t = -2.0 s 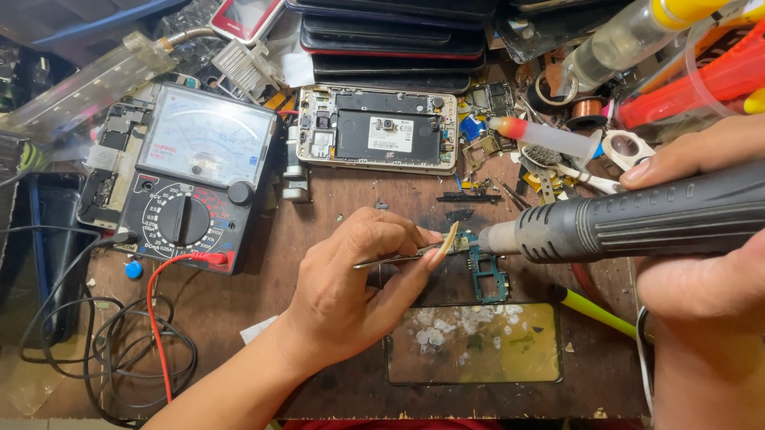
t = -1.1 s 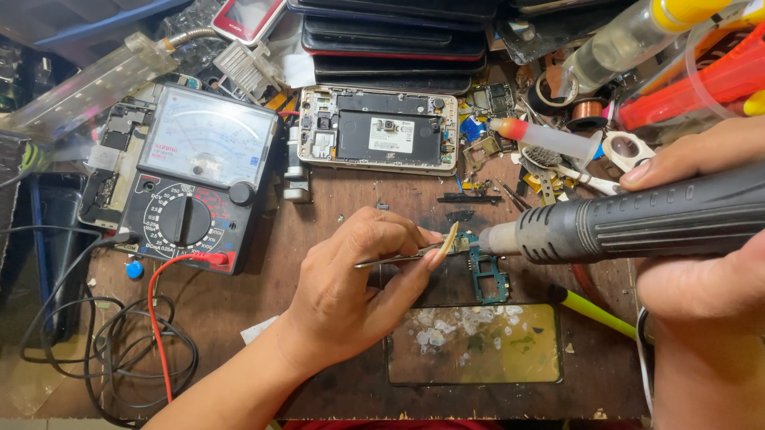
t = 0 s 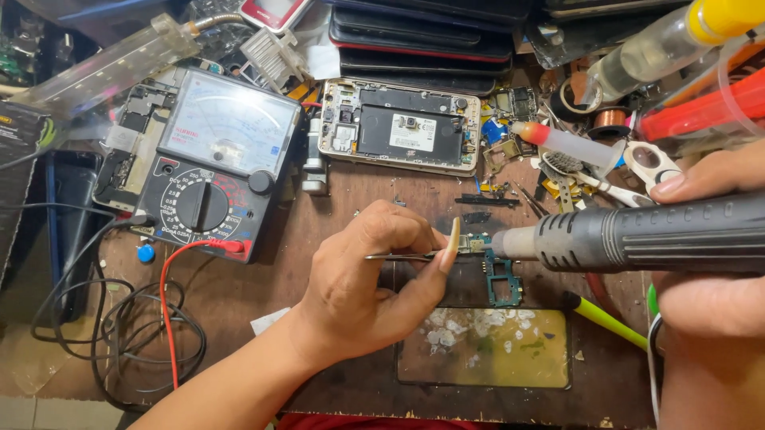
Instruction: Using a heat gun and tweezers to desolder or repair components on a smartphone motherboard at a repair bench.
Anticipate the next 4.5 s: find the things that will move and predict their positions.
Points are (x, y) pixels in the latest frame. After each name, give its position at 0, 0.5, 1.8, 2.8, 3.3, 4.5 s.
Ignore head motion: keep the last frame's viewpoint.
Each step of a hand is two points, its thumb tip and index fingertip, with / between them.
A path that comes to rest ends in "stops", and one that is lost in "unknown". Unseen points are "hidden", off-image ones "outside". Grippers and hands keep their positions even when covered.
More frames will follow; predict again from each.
black hot air gun: (669, 239) (669, 233) (687, 238) (672, 241) (668, 235) (677, 235)
right hand: (658, 277)/(674, 188) (669, 271)/(663, 243) outside/(664, 208) (660, 256)/(665, 273) outside/(668, 198) outside/(664, 209)

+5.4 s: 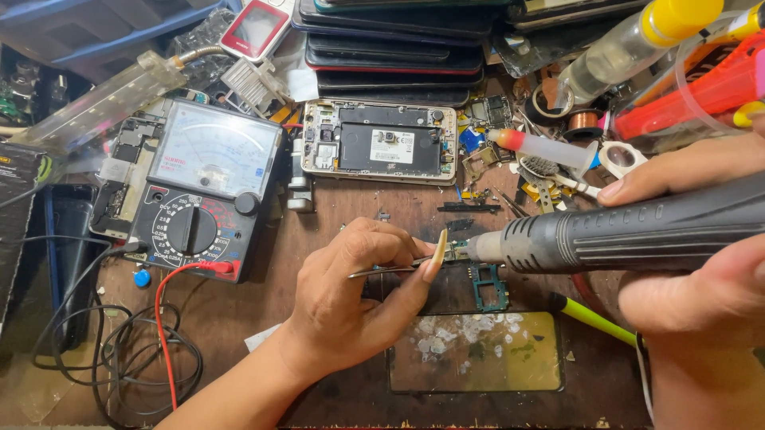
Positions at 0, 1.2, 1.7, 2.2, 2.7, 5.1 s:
black hot air gun: (625, 234) (630, 235) (628, 235) (630, 235) (629, 234) (645, 232)
right hand: outside/(618, 210) (760, 240)/(621, 209) (758, 242)/(620, 209) (759, 244)/(624, 209) (759, 244)/(623, 211) (648, 252)/(647, 283)

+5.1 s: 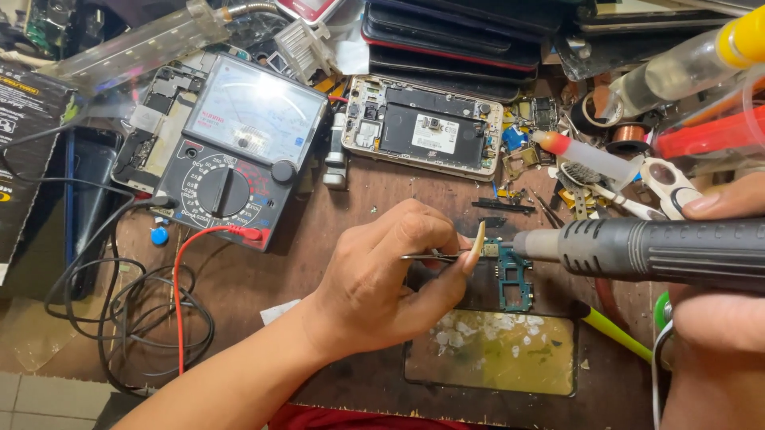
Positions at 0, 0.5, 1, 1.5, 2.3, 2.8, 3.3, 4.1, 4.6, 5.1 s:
right hand: (689, 270)/(685, 301) (671, 278)/(678, 223) (653, 285)/(668, 297) outside/(677, 221) outside/(688, 226) outside/(679, 222) outside/(686, 225) outside/(682, 229) outside/(677, 228) outside/(677, 227)

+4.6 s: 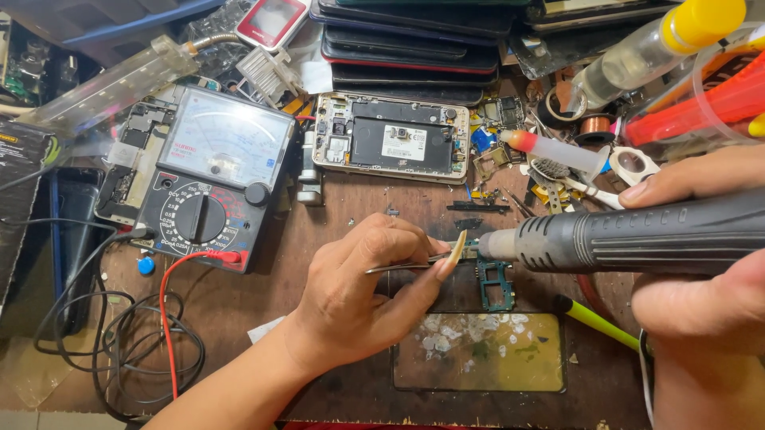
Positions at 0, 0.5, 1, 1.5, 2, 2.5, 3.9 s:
black hot air gun: (644, 239) (644, 240) (644, 242) (645, 242) (658, 239) (655, 241) (633, 223)
metal tweezers: (405, 266) (408, 266) (408, 266) (407, 266) (417, 272) (422, 274) (386, 255)
left hand: (446, 260)/(422, 256) (448, 264)/(427, 253) (445, 262)/(427, 254) (445, 262)/(427, 254) (455, 272)/(429, 269) (456, 274)/(436, 267) (419, 249)/(400, 253)
right hand: outside/(638, 215) outside/(638, 215) outside/(639, 216) outside/(641, 214) (755, 229)/(659, 201) (746, 226)/(654, 203) (760, 199)/(645, 199)

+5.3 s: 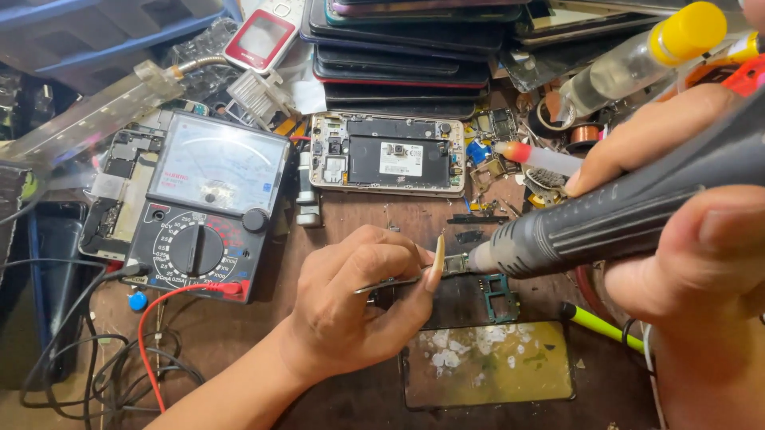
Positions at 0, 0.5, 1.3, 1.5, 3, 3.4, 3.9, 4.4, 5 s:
black hot air gun: (616, 216) (642, 236) (645, 239) (648, 232) (671, 248) (712, 226) (687, 235) (680, 237) (663, 235)
metal tweezers: (393, 282) (410, 296) (408, 295) (407, 296) (405, 305) (401, 292) (408, 294) (409, 292) (413, 289)
left hand: (434, 267)/(411, 271) (451, 281)/(430, 281) (451, 283)/(426, 281) (452, 282)/(429, 281) (451, 290)/(429, 288) (446, 282)/(424, 281) (450, 285)/(428, 285) (451, 284)/(430, 285) (457, 285)/(436, 281)
right hand: (699, 200)/(595, 216) outside/(614, 198) (759, 216)/(615, 215) outside/(643, 227) (665, 250)/(608, 222) (757, 228)/(629, 208) outside/(627, 213) (724, 233)/(626, 235) (703, 226)/(616, 208)

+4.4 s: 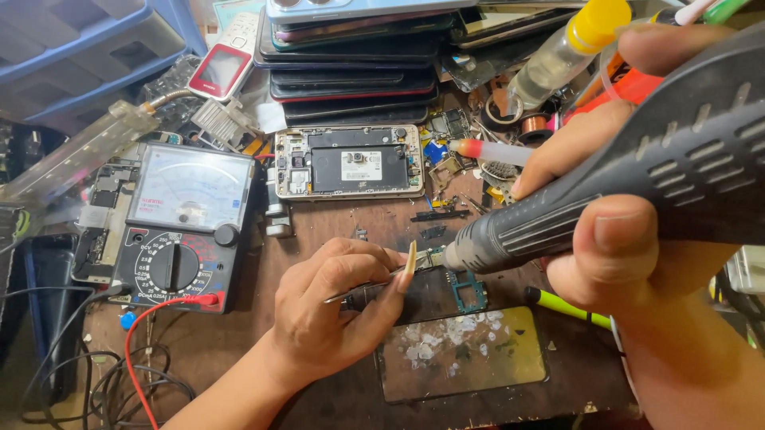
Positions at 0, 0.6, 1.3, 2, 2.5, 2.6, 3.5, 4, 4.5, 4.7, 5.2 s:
black hot air gun: (574, 208) (565, 208) (558, 212) (554, 208) (552, 213) stops
right hand: (589, 199)/(543, 213) (580, 195)/(534, 188) (577, 191)/(530, 190) (583, 178)/(529, 182) (598, 183)/(532, 186) (596, 183)/(529, 187) (609, 190)/(535, 192) stops

